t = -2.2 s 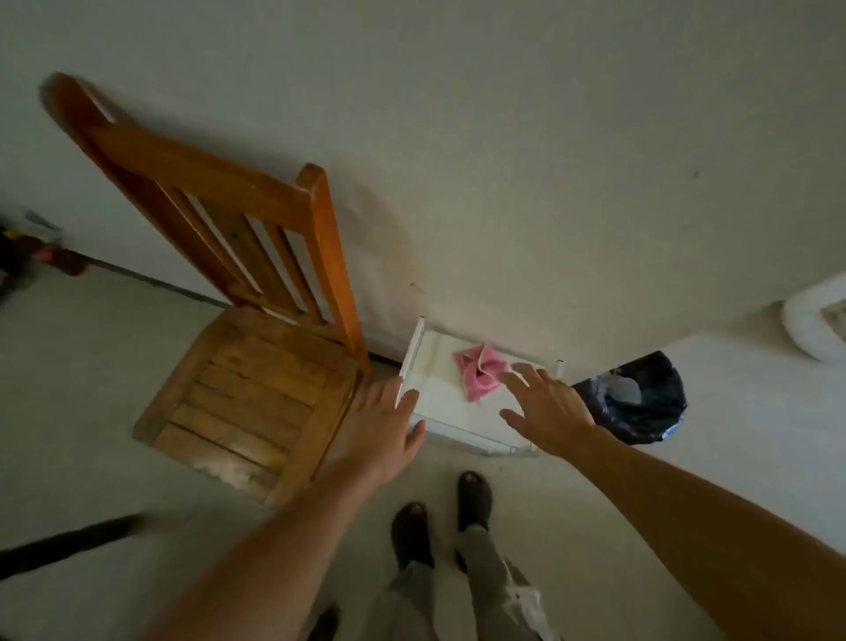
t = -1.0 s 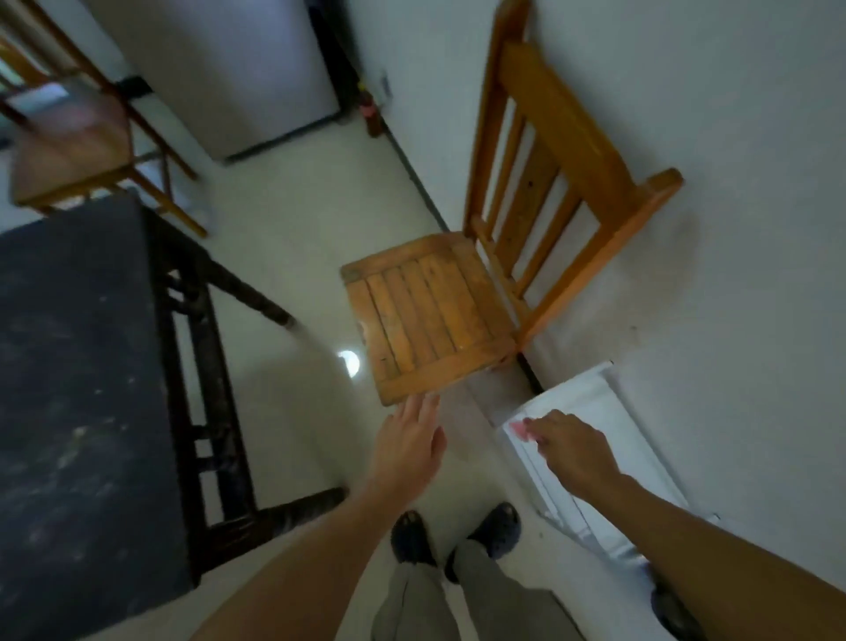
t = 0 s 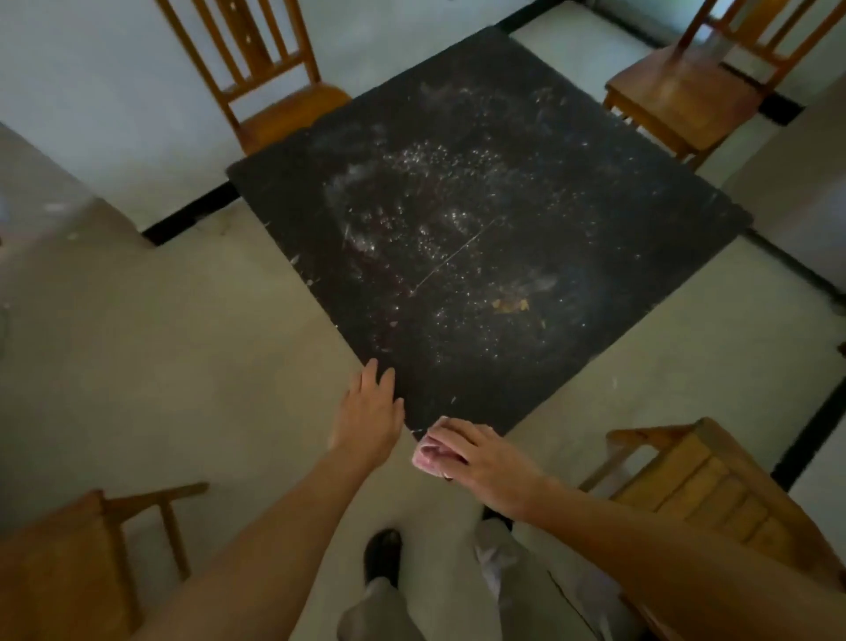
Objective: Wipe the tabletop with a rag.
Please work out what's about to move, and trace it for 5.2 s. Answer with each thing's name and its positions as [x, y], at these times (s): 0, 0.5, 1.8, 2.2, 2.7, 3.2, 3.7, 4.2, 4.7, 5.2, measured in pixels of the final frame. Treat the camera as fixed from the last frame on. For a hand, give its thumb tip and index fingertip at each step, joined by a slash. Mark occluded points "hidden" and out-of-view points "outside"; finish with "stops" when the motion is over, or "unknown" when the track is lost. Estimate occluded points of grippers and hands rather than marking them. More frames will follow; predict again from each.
pink rag: [431, 453] [457, 441] [336, 258] [321, 205] [318, 188] [274, 174] [258, 160] [233, 143] [275, 127] [423, 297]
left hand: [400, 392]/[388, 361] [403, 402]/[376, 376] [394, 401]/[376, 378] [368, 359]/[349, 349] [340, 300]/[308, 303] [340, 297]/[306, 300] [314, 245]/[278, 252] [313, 241]/[276, 245] [312, 242]/[277, 246] [357, 324]/[329, 320]
right hand: [466, 488]/[426, 456] [494, 455]/[454, 449] [362, 251]/[336, 257] [328, 200]/[330, 212] [346, 188]/[316, 185] [296, 170]/[280, 176] [291, 157]/[261, 158] [242, 156]/[236, 162] [283, 124]/[262, 113] [418, 276]/[389, 272]

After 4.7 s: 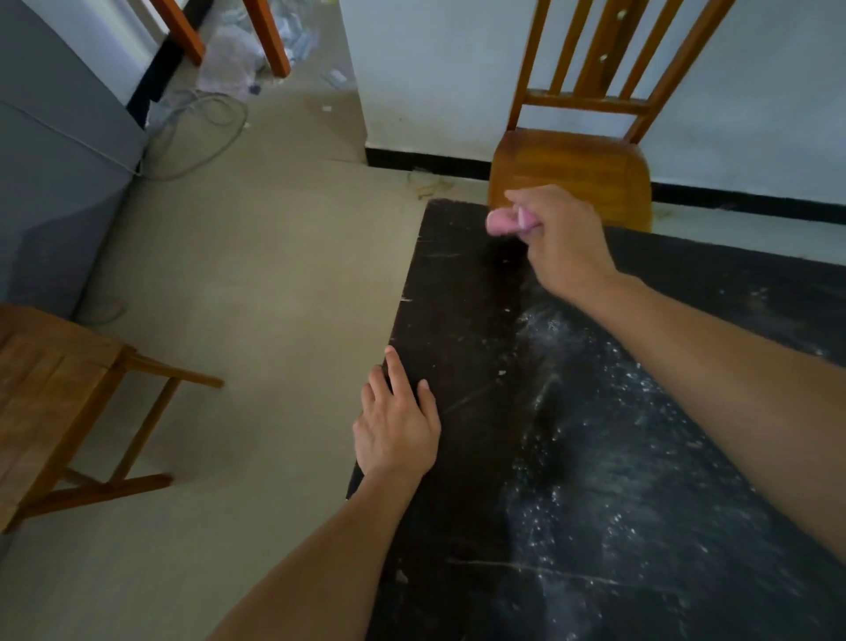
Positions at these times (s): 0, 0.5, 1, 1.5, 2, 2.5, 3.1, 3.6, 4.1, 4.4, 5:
pink rag: [510, 221] [455, 632] outside outside [634, 635] [605, 475] [502, 500] [520, 421] [591, 383] [541, 415] [510, 413]
left hand: [422, 376]/[386, 342] [364, 533]/[348, 487] outside/[322, 629] outside outside/[409, 586] [426, 632]/[402, 569] [427, 634]/[405, 568] [424, 631]/[402, 573] [445, 426]/[423, 392] stops
right hand: [523, 225]/[512, 192] [477, 602]/[451, 544] outside outside outside/[621, 635] [618, 501]/[594, 464] [507, 527]/[487, 492] [537, 445]/[511, 419] [612, 418]/[576, 399] [559, 447]/[531, 421] [536, 444]/[496, 424]

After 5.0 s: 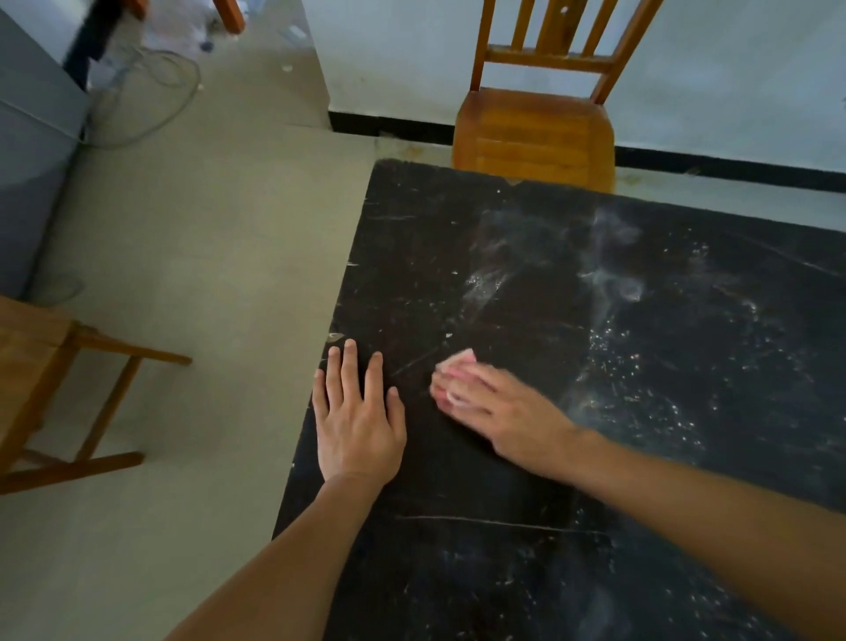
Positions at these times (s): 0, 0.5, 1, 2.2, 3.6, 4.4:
pink rag: [455, 374] [440, 310] [447, 201] [432, 585] outside outside
left hand: [389, 385]/[369, 354] [392, 384]/[371, 354] [391, 385]/[373, 357] [380, 405]/[365, 372] [357, 631]/[349, 567] [487, 537]/[455, 491]
right hand: [479, 402]/[441, 385] [478, 336]/[433, 320] [465, 230]/[442, 214] [440, 625]/[422, 581] outside outside

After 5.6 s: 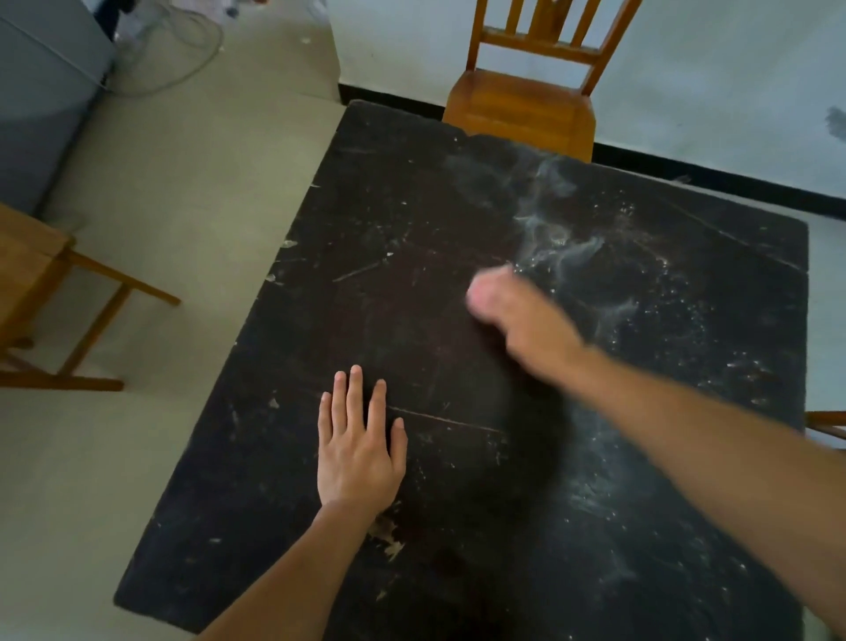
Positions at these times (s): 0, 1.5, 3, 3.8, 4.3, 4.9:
pink rag: [486, 288] [533, 181] [494, 343] [708, 620] [692, 501] [543, 467]
left hand: [396, 417]/[373, 387] [439, 297]/[417, 272] [439, 294]/[420, 263] [459, 502]/[457, 458] [457, 500]/[457, 458] [451, 494]/[446, 453]
right hand: [502, 312]/[472, 314] [544, 213]/[514, 206] [516, 377]/[488, 331] outside/[692, 622] [701, 546]/[687, 497] [559, 496]/[532, 466]

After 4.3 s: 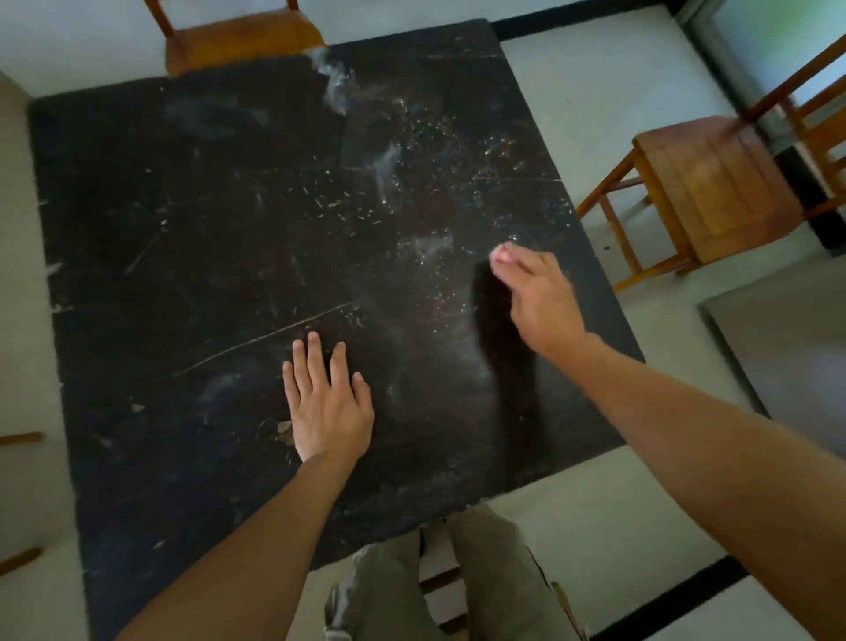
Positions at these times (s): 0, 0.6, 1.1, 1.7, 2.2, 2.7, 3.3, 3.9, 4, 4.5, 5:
pink rag: [502, 258] [386, 302] [366, 316] [375, 234] [428, 141] [388, 81] [326, 178] [323, 60] [341, 23] [303, 10] [282, 13]
left hand: [353, 377]/[335, 349] [338, 372]/[323, 351] [316, 381]/[300, 357] [298, 281]/[283, 261] [306, 258]/[283, 246] [306, 258]/[285, 246] [306, 258]/[287, 248] stops
right hand: [523, 283]/[499, 258] [409, 314]/[378, 307] [386, 328]/[356, 323] [405, 248]/[367, 236] [446, 155]/[419, 144] [400, 85]/[380, 76] [341, 184]/[323, 193] [329, 68]/[321, 78] [345, 27]/[340, 33] [322, 31]/[305, 17] [300, 29]/[289, 25]

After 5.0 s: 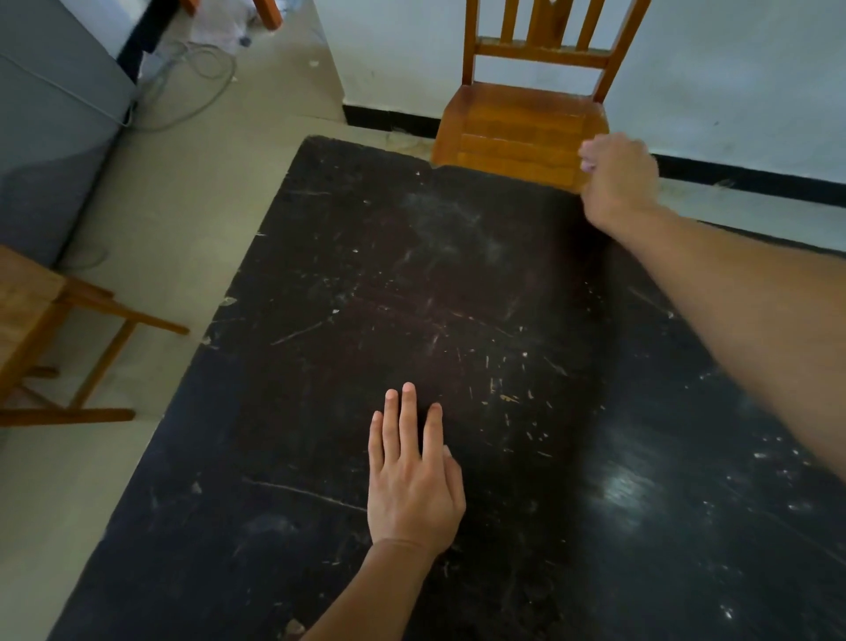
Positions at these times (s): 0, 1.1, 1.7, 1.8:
pink rag: [588, 156] [561, 601] outside outside
left hand: [443, 445]/[430, 413] [441, 446]/[431, 406] [542, 617]/[543, 557] [563, 613]/[564, 554]
right hand: [598, 181]/[587, 168] outside/[538, 579] outside outside

